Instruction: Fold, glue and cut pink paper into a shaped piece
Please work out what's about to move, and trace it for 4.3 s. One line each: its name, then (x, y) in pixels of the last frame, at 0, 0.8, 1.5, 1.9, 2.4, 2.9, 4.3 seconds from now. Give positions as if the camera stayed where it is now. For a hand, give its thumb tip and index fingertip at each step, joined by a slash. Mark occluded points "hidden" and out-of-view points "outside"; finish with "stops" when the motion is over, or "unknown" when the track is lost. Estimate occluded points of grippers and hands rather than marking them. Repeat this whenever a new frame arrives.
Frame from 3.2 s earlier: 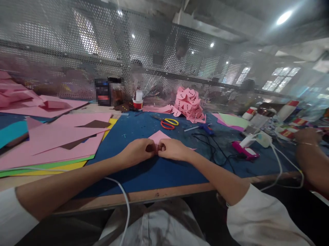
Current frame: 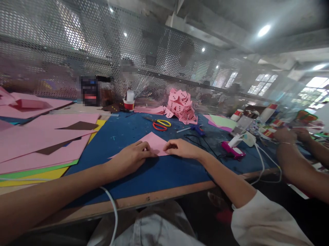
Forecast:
right hand: (167, 153)/(163, 152) (169, 154)/(163, 152) (173, 155)/(165, 152) (172, 154)/(167, 151) (174, 153)/(170, 151) (176, 153)/(171, 150) (186, 152)/(175, 149)

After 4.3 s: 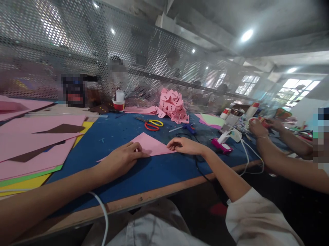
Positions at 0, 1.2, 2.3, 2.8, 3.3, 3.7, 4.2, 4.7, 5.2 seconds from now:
pink triangular folded paper: (147, 144) (147, 145) (143, 143) (142, 144) (141, 145) (140, 146) stops
left hand: (136, 156)/(150, 157) (135, 157)/(149, 157) (139, 154)/(138, 155) (134, 154)/(132, 155) (124, 156)/(121, 158) (115, 158)/(114, 159) (111, 158)/(108, 161) (108, 159)/(105, 162) (103, 160)/(104, 160)
right hand: (178, 151)/(167, 148) (175, 151)/(170, 148) (146, 154)/(147, 153) stops

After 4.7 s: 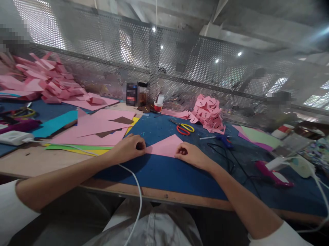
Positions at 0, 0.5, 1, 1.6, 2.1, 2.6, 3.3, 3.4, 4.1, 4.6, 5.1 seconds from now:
left hand: (146, 149)/(143, 151) (143, 149)/(143, 149) (136, 149)/(140, 148) (163, 154)/(163, 154) (162, 152)/(161, 154) (162, 153)/(162, 155) (162, 150)/(160, 151) (161, 150)/(159, 151) (155, 152)/(152, 151) (147, 152)/(148, 151) (147, 152)/(147, 152)

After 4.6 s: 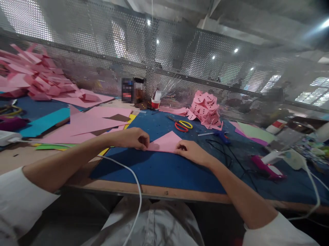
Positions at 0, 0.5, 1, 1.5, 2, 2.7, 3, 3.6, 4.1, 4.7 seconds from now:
left hand: (145, 149)/(146, 149) (146, 149)/(146, 149) (162, 150)/(161, 150) (164, 149)/(162, 149) (164, 149)/(162, 149) (164, 148)/(168, 150) (165, 148)/(169, 150) (166, 149)/(173, 152) stops
right hand: (175, 151)/(176, 152) (175, 151)/(176, 152) (175, 152)/(176, 152) (175, 151)/(176, 152) (177, 152)/(179, 153) (182, 153)/(183, 154) (183, 152)/(185, 154) (187, 153)/(190, 154) (192, 154)/(191, 154) (194, 154)/(192, 154)

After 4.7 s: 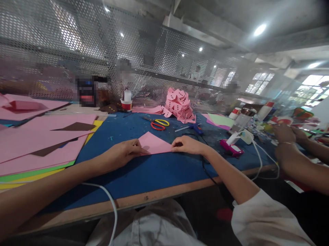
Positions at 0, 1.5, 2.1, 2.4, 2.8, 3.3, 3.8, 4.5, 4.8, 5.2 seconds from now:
left hand: (141, 152)/(149, 154) (141, 152)/(150, 154) (142, 152)/(150, 154) (142, 152)/(150, 153) (142, 153)/(144, 152) (129, 157)/(129, 157) (125, 158)/(125, 157) (120, 158)/(119, 158) (121, 158)/(119, 159) (120, 158)/(120, 156)
right hand: (172, 151)/(171, 151) (178, 149)/(178, 148) (175, 143)/(173, 144) (162, 151)/(163, 151) stops

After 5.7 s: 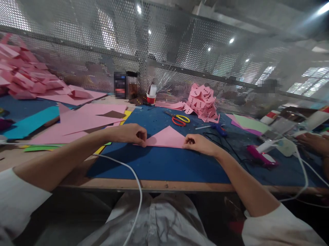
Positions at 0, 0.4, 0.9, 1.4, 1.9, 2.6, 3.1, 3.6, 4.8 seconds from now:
left hand: (146, 145)/(143, 144) (159, 145)/(158, 145) (158, 143)/(158, 142) (158, 143)/(165, 145) (158, 143)/(166, 146) (159, 143)/(165, 146) stops
right hand: (183, 147)/(185, 146) (182, 147)/(185, 146) (183, 147)/(185, 146) (182, 147)/(185, 147) (178, 143)/(178, 144) (168, 144)/(169, 144) (168, 145)/(170, 145) (168, 145)/(172, 145) (185, 146)/(185, 146)

